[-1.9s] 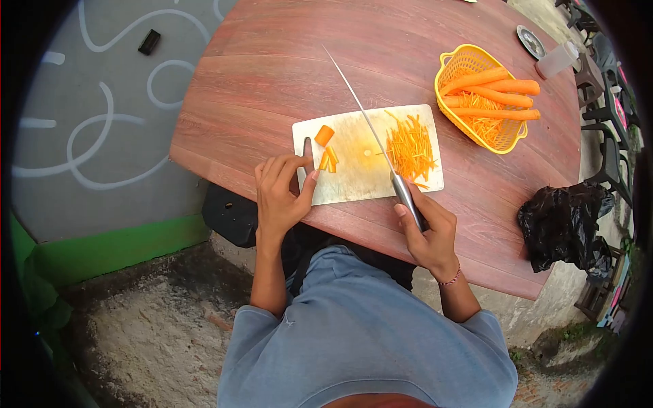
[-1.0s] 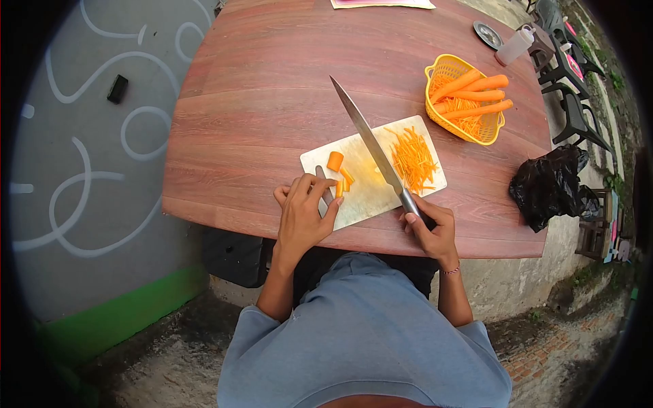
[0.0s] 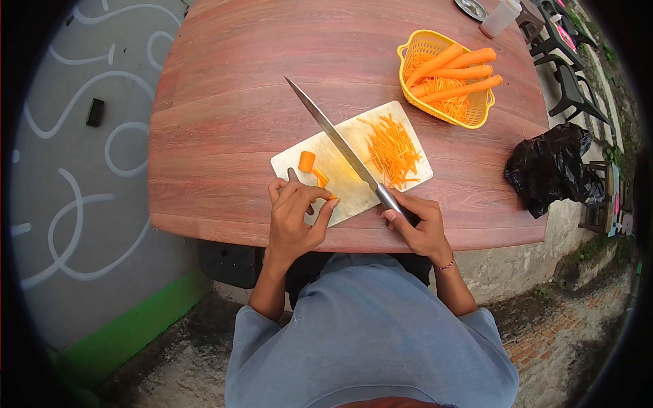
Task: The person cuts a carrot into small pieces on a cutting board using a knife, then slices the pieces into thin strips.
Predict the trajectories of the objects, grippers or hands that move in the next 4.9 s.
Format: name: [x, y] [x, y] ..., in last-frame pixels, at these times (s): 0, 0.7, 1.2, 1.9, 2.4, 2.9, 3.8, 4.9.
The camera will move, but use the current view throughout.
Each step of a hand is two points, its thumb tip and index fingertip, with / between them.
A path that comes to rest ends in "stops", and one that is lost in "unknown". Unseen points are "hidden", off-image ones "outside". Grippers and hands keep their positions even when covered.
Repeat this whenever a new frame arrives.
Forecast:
large steel kitchen knife: [356, 163] [357, 166] [352, 168] [339, 153] [350, 163] [348, 170] [349, 164] [333, 152]
small carrot slice: [331, 197] [344, 169] [345, 170] [346, 170] [344, 169] stops
left hand: [334, 202]/[326, 196] [343, 180]/[338, 172] [342, 180]/[340, 173] stops
right hand: [385, 214]/[383, 189] [384, 212]/[379, 184] [378, 215]/[373, 186] [364, 198]/[357, 166] [379, 210]/[373, 181] [372, 217]/[367, 186] [376, 209]/[372, 182] [352, 197]/[346, 163]

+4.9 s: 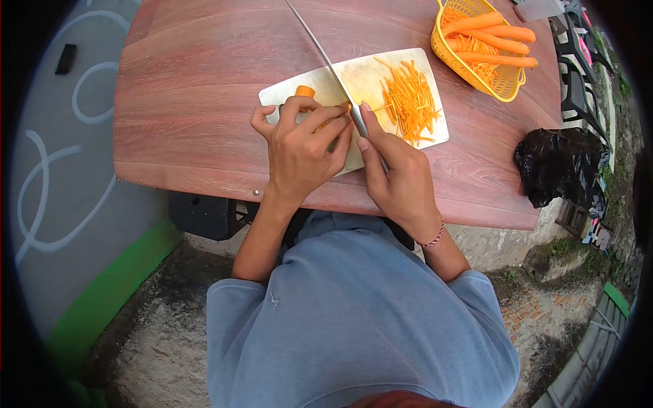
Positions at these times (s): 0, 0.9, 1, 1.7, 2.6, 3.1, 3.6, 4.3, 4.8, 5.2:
large steel kitchen knife: [344, 90] [360, 118] [360, 120] [353, 103] [358, 121] [343, 89] [366, 108] [355, 118] [342, 92] [368, 107]
right hand: [360, 149]/[360, 106] [379, 180]/[380, 142] [379, 183]/[379, 144] [376, 162]/[376, 123] [378, 182]/[378, 144] [364, 149]/[364, 108] [387, 168]/[387, 133] [378, 180]/[376, 143] [370, 148]/[366, 114] [389, 166]/[390, 133]

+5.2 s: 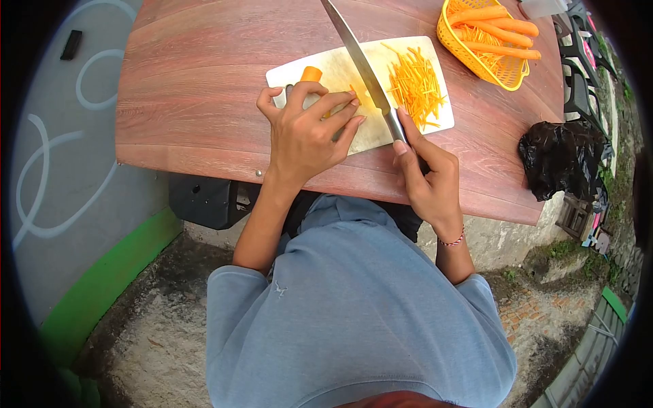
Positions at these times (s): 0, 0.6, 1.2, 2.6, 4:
large steel kitchen knife: [374, 88] [363, 97] [359, 96] [388, 82] [381, 90]
small carrot slice: hidden hidden hidden [328, 102] [357, 96]
left hand: [357, 119]/[352, 109] [357, 120]/[352, 110] [356, 120]/[352, 111] [333, 116]/[321, 92] [365, 105]/[351, 79]
right hand: [396, 147]/[396, 115] [385, 157]/[385, 122] [380, 154]/[378, 117] [407, 143]/[409, 109] [401, 149]/[403, 116]

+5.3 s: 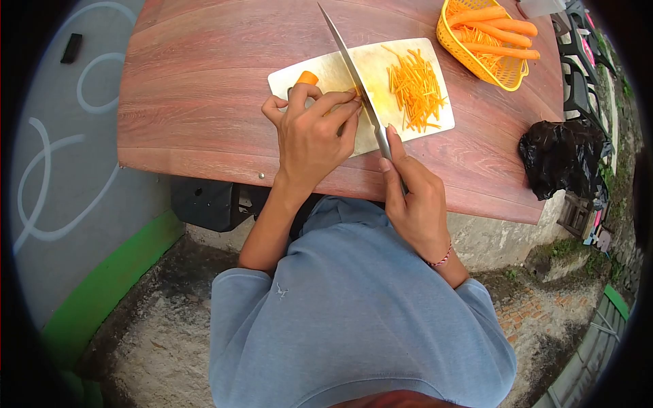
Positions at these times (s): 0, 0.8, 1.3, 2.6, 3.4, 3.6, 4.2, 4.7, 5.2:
large steel kitchen knife: [368, 105] [372, 92] [367, 99] [365, 97] [370, 77] [370, 82] [363, 97] [349, 68] [366, 84]
left hand: [353, 113]/[355, 105] [353, 120]/[354, 108] [352, 120]/[354, 107] [355, 122]/[354, 107] stops
right hand: [382, 166]/[386, 128] [392, 151]/[395, 118] [385, 159]/[387, 124] [383, 156]/[386, 120] [387, 132]/[389, 101] [387, 140]/[391, 105] [380, 156]/[384, 121] [364, 125]/[370, 88] [381, 144]/[385, 111]

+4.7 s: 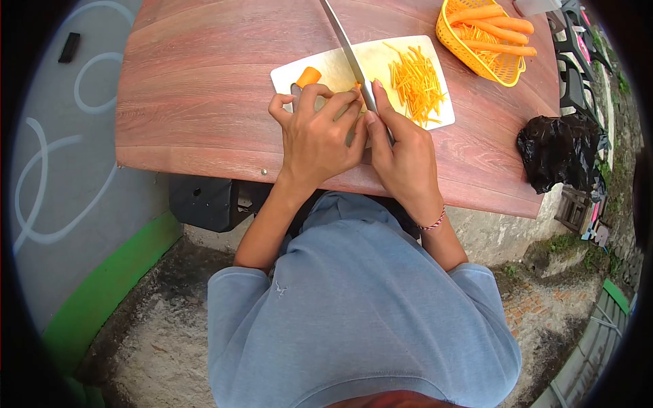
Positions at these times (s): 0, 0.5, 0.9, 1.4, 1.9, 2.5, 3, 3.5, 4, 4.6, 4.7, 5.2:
large steel kitchen knife: [353, 63] [369, 79] [365, 89] [365, 95] [365, 95] [364, 94] [354, 63] [367, 81] [366, 92] [350, 59] [354, 59] [372, 76]
small carrot slice: [359, 91] [360, 93] [360, 94] [359, 94] [360, 95] [359, 94] [362, 93] [361, 94] [361, 98] [360, 91] [362, 91] [369, 101]
right hand: [368, 119]/[373, 83] [384, 138]/[388, 106] [379, 149]/[384, 114] [383, 154]/[385, 117] [383, 154]/[386, 119] [384, 152]/[385, 117] [376, 112]/[376, 85] [388, 136]/[391, 103] [384, 149]/[386, 116] [371, 107]/[372, 77] [375, 109]/[374, 81] [395, 127]/[392, 96]

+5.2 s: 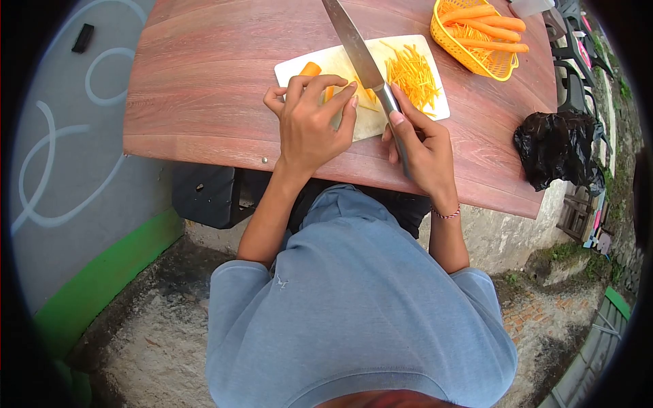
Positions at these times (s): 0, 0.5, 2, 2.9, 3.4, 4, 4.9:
large steel kitchen knife: [367, 69] [387, 74] [376, 95] [368, 92] [380, 95] [373, 93] [363, 91]
small carrot slice: [330, 94] hidden [330, 95] [357, 93] stops
left hand: [350, 104]/[354, 90] [334, 104]/[336, 90] [322, 109]/[326, 89] [351, 108]/[352, 96] [355, 99]/[349, 89] [356, 121]/[358, 108] [352, 116]/[352, 100]
right hand: [389, 116]/[387, 88] [406, 120]/[403, 95] [399, 146]/[400, 121] [389, 141]/[390, 117] [402, 144]/[402, 121] unknown

